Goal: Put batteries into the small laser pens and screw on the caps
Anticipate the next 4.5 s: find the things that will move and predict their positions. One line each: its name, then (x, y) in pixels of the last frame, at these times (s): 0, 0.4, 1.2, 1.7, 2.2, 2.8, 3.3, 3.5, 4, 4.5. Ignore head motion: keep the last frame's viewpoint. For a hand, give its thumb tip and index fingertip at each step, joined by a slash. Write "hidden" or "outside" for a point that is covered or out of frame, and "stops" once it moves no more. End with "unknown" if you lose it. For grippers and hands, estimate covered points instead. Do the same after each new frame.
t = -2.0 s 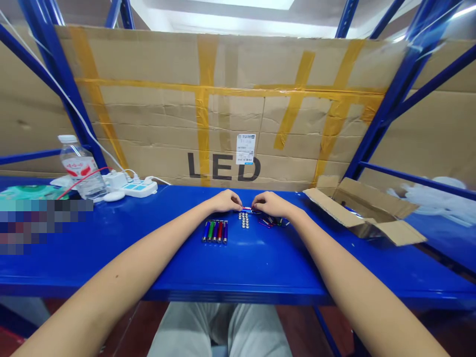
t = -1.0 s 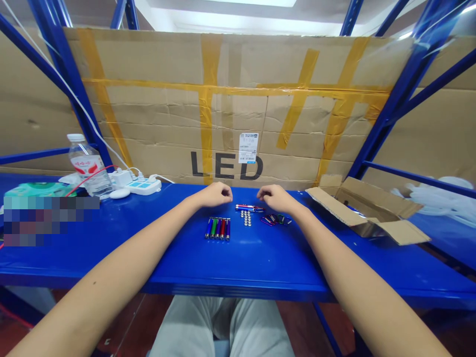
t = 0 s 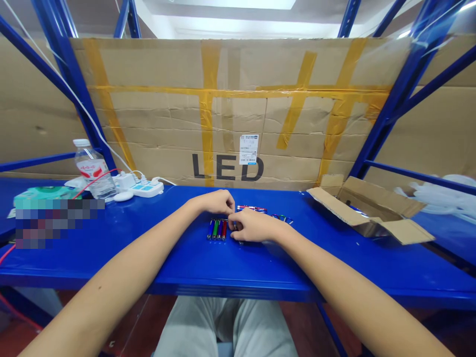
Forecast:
blue-purple laser pen: (235, 227) (270, 202) (258, 211) (257, 214) (258, 214) (260, 216) (260, 217) (259, 215) (252, 209) (257, 207)
left hand: (230, 213)/(232, 216) (247, 219)/(248, 223) (241, 219)/(246, 222) (240, 223)/(240, 225) (257, 211)/(259, 212) (254, 220)/(261, 224) (256, 219)/(261, 219) (258, 217)/(259, 219) (259, 211)/(260, 210) (261, 208)/(263, 207)
right hand: (235, 237)/(234, 234) (269, 200)/(270, 199) (261, 213)/(256, 202) (258, 223)/(259, 220) (259, 223)/(258, 220) (260, 225)/(259, 221) (258, 225)/(263, 221) (256, 222)/(261, 222) (260, 214)/(258, 214) (260, 211)/(259, 215)

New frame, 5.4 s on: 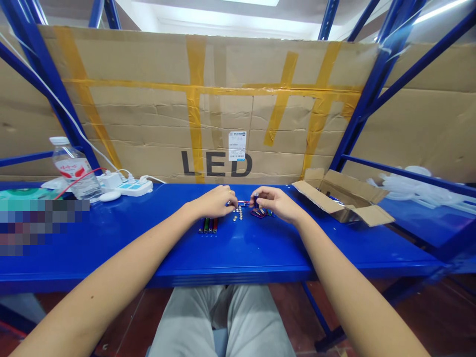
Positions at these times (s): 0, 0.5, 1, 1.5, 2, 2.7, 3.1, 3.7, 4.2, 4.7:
blue-purple laser pen: (255, 201) (252, 204) (257, 198) (245, 203) (250, 204) (249, 205) (248, 204) (275, 196) (310, 206) (268, 220)
left hand: (234, 207)/(237, 210) (234, 216)/(236, 219) (232, 217)/(234, 219) (244, 202)/(245, 202) (250, 204)/(251, 205) (249, 204)/(251, 205) (250, 201)/(252, 203) (241, 206)/(242, 207) (237, 221)/(235, 222) (240, 220)/(241, 222)
right hand: (255, 201)/(255, 198) (252, 207)/(251, 203) (257, 198)/(257, 193) (251, 208)/(250, 204) (251, 208)/(250, 204) (250, 207)/(251, 206) (248, 206)/(247, 207) (272, 196)/(275, 194) (303, 209)/(309, 207) (270, 222)/(266, 221)

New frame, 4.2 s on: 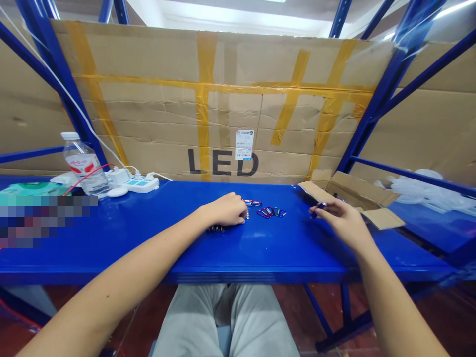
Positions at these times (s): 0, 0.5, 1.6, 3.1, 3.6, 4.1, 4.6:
blue-purple laser pen: (318, 207) (276, 220) hidden (251, 196) (253, 195) (253, 195) (243, 201)
left hand: (243, 221)/(241, 222) (247, 220)/(248, 222) (234, 190)/(236, 190) (251, 196)/(253, 199) (248, 194)/(253, 189) (250, 199)/(256, 192) (230, 203)/(229, 206)
right hand: (311, 210)/(316, 208) (278, 223)/(273, 221) unknown

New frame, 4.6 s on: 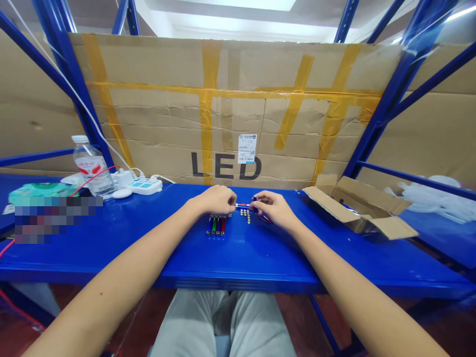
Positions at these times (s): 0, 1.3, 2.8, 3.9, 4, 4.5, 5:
blue-purple laser pen: (245, 205) (253, 202) (261, 204) (257, 204) (257, 204) (257, 203) (261, 206)
left hand: (232, 207)/(230, 210) (250, 200)/(251, 201) (252, 200)/(253, 203) stops
right hand: (253, 203)/(254, 200) (254, 201)/(252, 204) (253, 205)/(258, 202) (255, 199)/(260, 212) (255, 199)/(259, 212) (254, 205)/(257, 205) (251, 208)/(258, 204)

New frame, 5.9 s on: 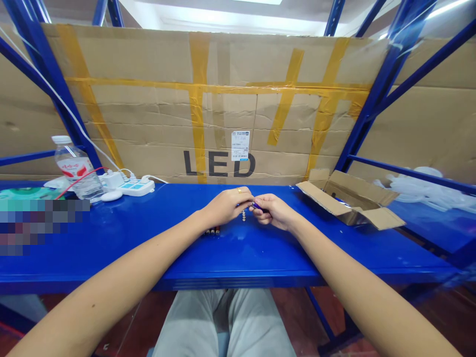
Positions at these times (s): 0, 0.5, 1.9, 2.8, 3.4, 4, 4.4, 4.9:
right hand: (252, 199)/(255, 207) (249, 211)/(258, 204) (250, 200)/(253, 208) (250, 200)/(254, 209) (250, 207)/(255, 204) (252, 201)/(256, 209) (254, 204)/(256, 209) (256, 206)/(257, 210)

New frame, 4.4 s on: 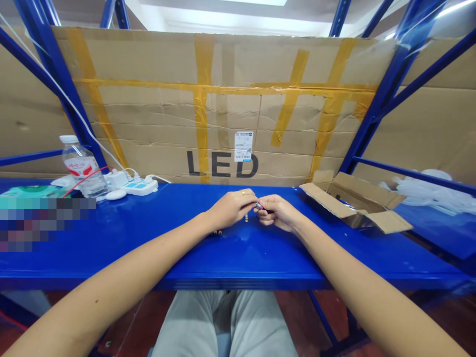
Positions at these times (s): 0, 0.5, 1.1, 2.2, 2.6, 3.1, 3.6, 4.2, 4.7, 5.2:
blue-purple laser pen: (260, 206) (261, 208) (260, 209) (244, 191) (242, 186) (240, 201) hidden hidden hidden hidden
left hand: (256, 205)/(260, 208) (257, 206)/(260, 209) (256, 207)/(261, 197) (248, 200)/(244, 180) (249, 196)/(244, 175) (248, 195)/(250, 192) (249, 196)/(248, 197) (253, 200)/(251, 203) (249, 197)/(248, 199) (249, 197)/(248, 202)
right hand: (257, 205)/(258, 210) (259, 207)/(260, 211) (257, 198)/(257, 203) (262, 217)/(261, 219) (261, 210)/(263, 213) (257, 196)/(256, 195) (257, 198)/(252, 193) (257, 197)/(252, 192) (257, 198)/(251, 191) (255, 201)/(251, 194)

